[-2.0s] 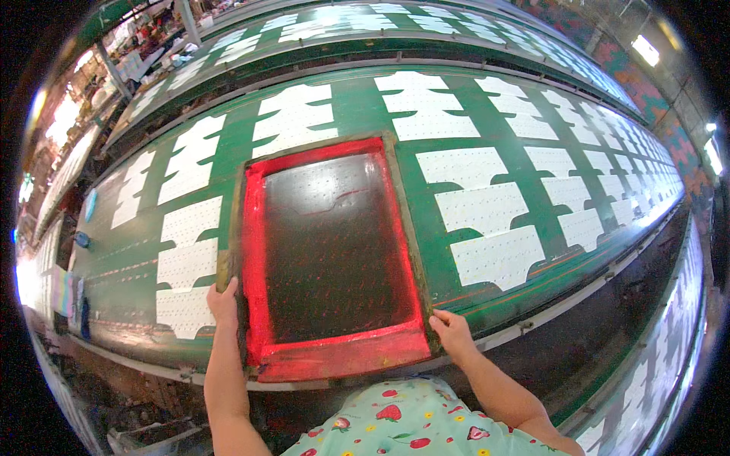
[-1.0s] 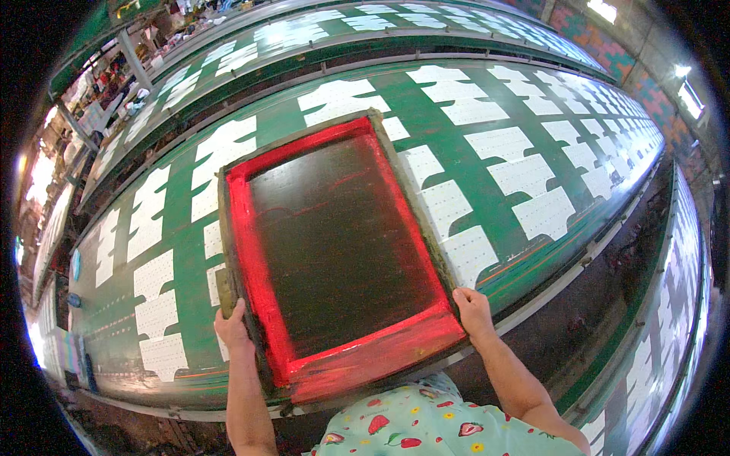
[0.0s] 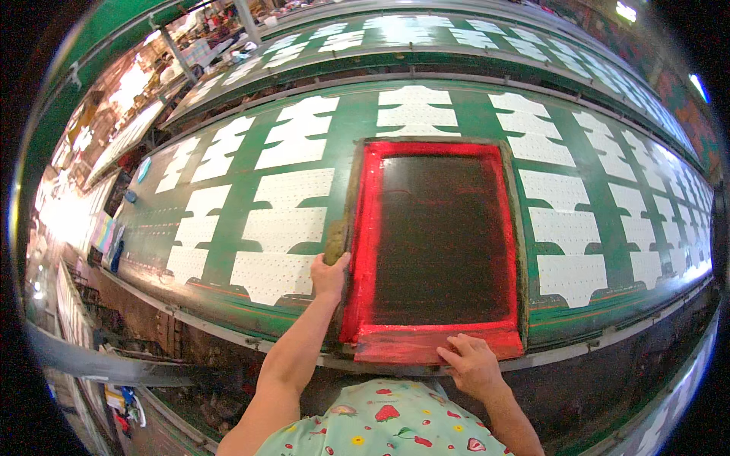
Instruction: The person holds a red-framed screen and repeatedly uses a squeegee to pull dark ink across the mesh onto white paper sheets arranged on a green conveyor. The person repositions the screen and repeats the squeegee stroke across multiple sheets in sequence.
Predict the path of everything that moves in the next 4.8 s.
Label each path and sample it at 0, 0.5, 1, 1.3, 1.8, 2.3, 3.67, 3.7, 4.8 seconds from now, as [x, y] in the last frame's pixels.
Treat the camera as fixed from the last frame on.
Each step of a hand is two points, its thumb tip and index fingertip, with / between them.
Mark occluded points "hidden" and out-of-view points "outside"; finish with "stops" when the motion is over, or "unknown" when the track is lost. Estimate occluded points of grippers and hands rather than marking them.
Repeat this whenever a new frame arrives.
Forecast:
red-stained wooden squeegee: [437, 347] [445, 332] [435, 311] [439, 228] [437, 157] [441, 167] [434, 337] [434, 336] [436, 167]
left hand: [346, 255]/[337, 253] [355, 250]/[341, 252] [338, 248]/[336, 245] [334, 252]/[330, 250] [329, 256]/[327, 260] [327, 255]/[329, 266] [324, 247]/[324, 253] [319, 248]/[323, 255] [320, 257]/[325, 266]
right hand: [451, 366]/[444, 349] [452, 342]/[438, 328] [437, 316]/[427, 300] [437, 232]/[428, 224] [437, 155]/[427, 151] [439, 168]/[433, 165] [425, 345]/[421, 333] [426, 343]/[421, 332] [434, 172]/[426, 168]

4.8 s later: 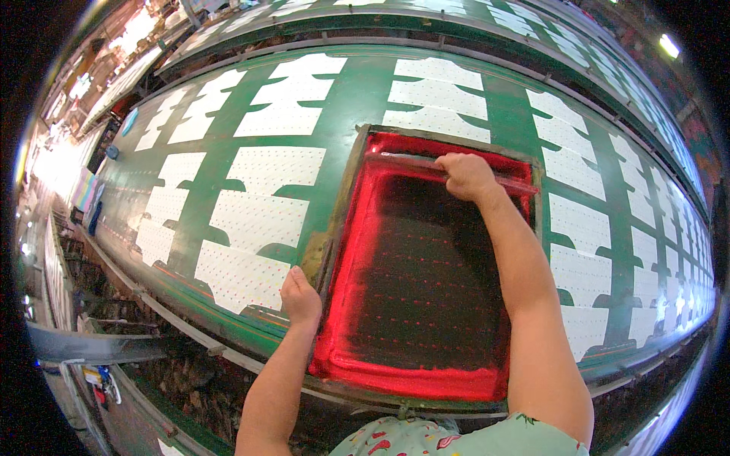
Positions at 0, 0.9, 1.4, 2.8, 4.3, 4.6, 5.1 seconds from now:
red-framed printing screen: [428, 262] [436, 274] [439, 283] [583, 286] [587, 290] [583, 288] [576, 284]
red-stained wooden squeegee: [454, 171] [423, 380] [416, 386] [562, 383] [582, 336] [589, 266] [588, 201]
left hand: [294, 266]/[301, 272] [329, 265]/[313, 262] [322, 257]/[312, 249] [518, 303]/[502, 297] [519, 298]/[503, 286] [510, 303]/[499, 292] [506, 311]/[495, 301]
right hand: [451, 177]/[441, 168] [422, 391]/[412, 375] [501, 360]/[519, 344] [610, 337]/[615, 326] [580, 343]/[578, 330] [588, 272]/[581, 259] [587, 202]/[579, 193]

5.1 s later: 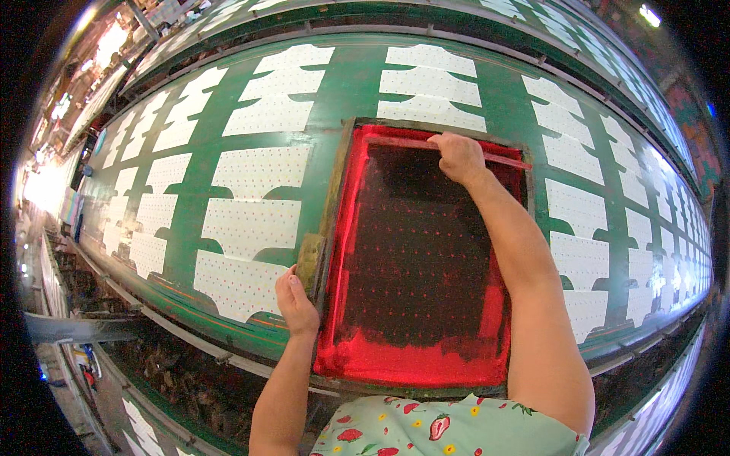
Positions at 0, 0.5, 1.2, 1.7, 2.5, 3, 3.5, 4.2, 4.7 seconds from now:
red-framed printing screen: [424, 253] [423, 252] [427, 270] [434, 261] [438, 268] [446, 268] [513, 269] [583, 274] [564, 269]
red-stained wooden squeegee: [448, 149] [451, 150] [434, 328] [420, 377] [413, 373] [415, 383] [487, 375] [560, 366] [568, 366]
left hand: [292, 277]/[296, 268] [293, 276]/[297, 268] [303, 258]/[310, 254] [322, 257]/[302, 248] [312, 264]/[304, 258] [306, 265]/[299, 259] [387, 268]/[377, 258] [512, 292]/[498, 282] [506, 284]/[484, 280]
right hand: [444, 151]/[433, 142] [445, 154]/[436, 146] [433, 333]/[416, 318] [394, 394]/[404, 370] [505, 356]/[503, 348] [522, 364]/[515, 364] [563, 343]/[563, 336] [603, 337]/[600, 332] [577, 378]/[577, 365]

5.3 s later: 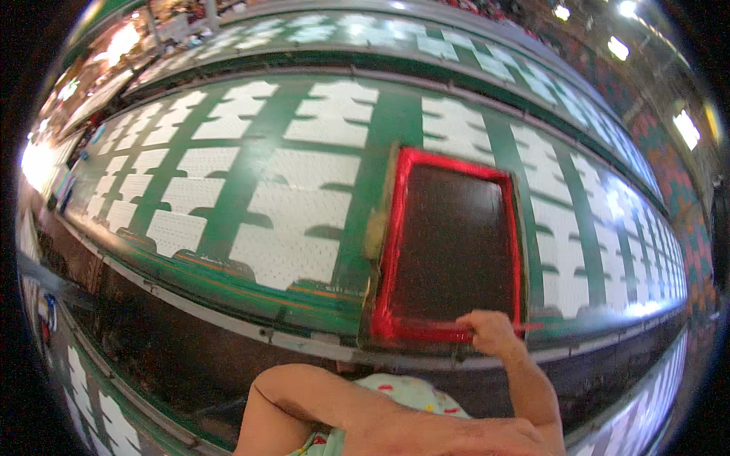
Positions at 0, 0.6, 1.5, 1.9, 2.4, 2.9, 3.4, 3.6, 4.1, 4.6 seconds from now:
red-framed printing screen: [451, 245] [451, 249] [447, 237] [450, 242] [451, 252] [448, 254] [457, 255] [455, 253] [465, 248] [526, 252]
red-stained wooden squeegee: [465, 327] [460, 317] [459, 170] [462, 179] [461, 276] [458, 341] [442, 341] [442, 342] [453, 347] [527, 339]
left hand: outside/[561, 435] [354, 247]/[346, 241] [348, 255]/[349, 257] [349, 251]/[352, 253] [360, 243]/[354, 242] [371, 244]/[351, 239] [363, 243]/[347, 241] [363, 243]/[350, 241] [358, 243]/[350, 242] [451, 246]/[439, 243]
right hand: [471, 335]/[460, 324] [464, 324]/[457, 308] [463, 173]/[454, 164] [464, 180]/[456, 178] [464, 279]/[451, 272] [440, 350]/[445, 332] [517, 329]/[519, 321] [512, 328]/[511, 322] [527, 321]/[520, 322] [573, 303]/[564, 312]

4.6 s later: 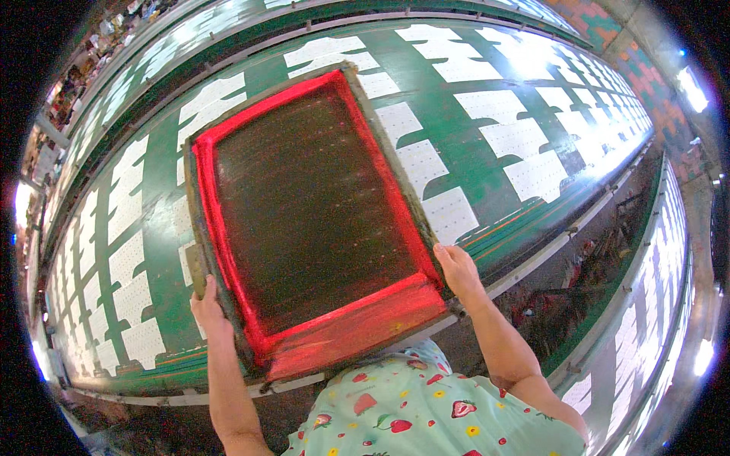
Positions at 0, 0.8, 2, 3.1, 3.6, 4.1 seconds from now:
red-framed printing screen: [310, 219] [401, 196] [394, 203] [381, 191] [390, 196] [396, 201]
red-stained wooden squeegee: [359, 335] [444, 296] [438, 278] [354, 109] [377, 144] [438, 264]
left hand: [209, 276]/[207, 275] [299, 251]/[290, 251] [293, 253]/[291, 244] [291, 270]/[292, 261] [289, 263]/[289, 255] [298, 248]/[284, 245]
right hand: [436, 245]/[437, 256] [501, 236]/[503, 226] [442, 280]/[427, 270] [361, 108]/[345, 103] [380, 144]/[371, 143] [443, 270]/[426, 265]

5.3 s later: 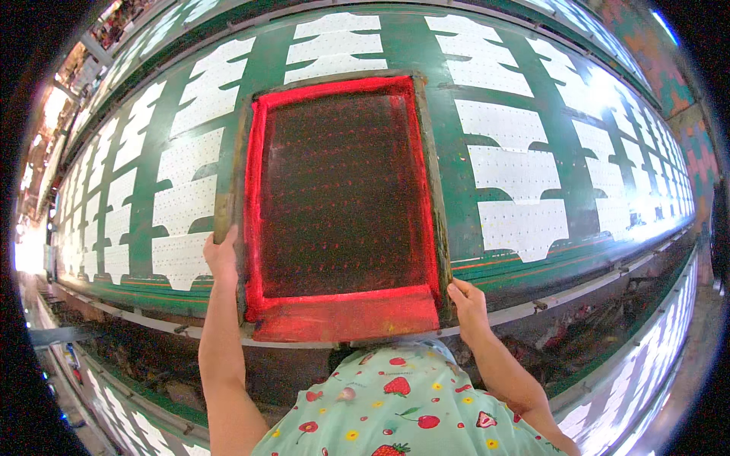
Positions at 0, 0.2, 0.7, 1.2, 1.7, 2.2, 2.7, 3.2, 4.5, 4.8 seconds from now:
red-framed printing screen: [340, 203] [339, 197] [375, 182] [490, 177] [517, 179] [509, 184] [516, 185] [516, 180] [504, 179] [513, 181]
red-stained wooden squeegee: [346, 319] [346, 316] [380, 312] [502, 293] [531, 287] [537, 280] [536, 280] [528, 225] [504, 112] [525, 182]
left hand: [234, 226]/[228, 227] [235, 225]/[230, 226] [240, 210]/[235, 210] [383, 200]/[369, 198] [425, 203]/[408, 200] [435, 202]/[414, 203] [433, 197]/[415, 189] [434, 202]/[417, 193] [427, 209]/[413, 202] [429, 201]/[413, 194]
right hand: [447, 286]/[444, 280] [451, 284]/[448, 277] [482, 276]/[482, 262] [557, 256]/[557, 249] [576, 257]/[576, 249] [545, 294]/[538, 278] [542, 289]/[531, 275] [533, 231]/[522, 215] [507, 112]/[499, 109] [530, 187]/[516, 180]

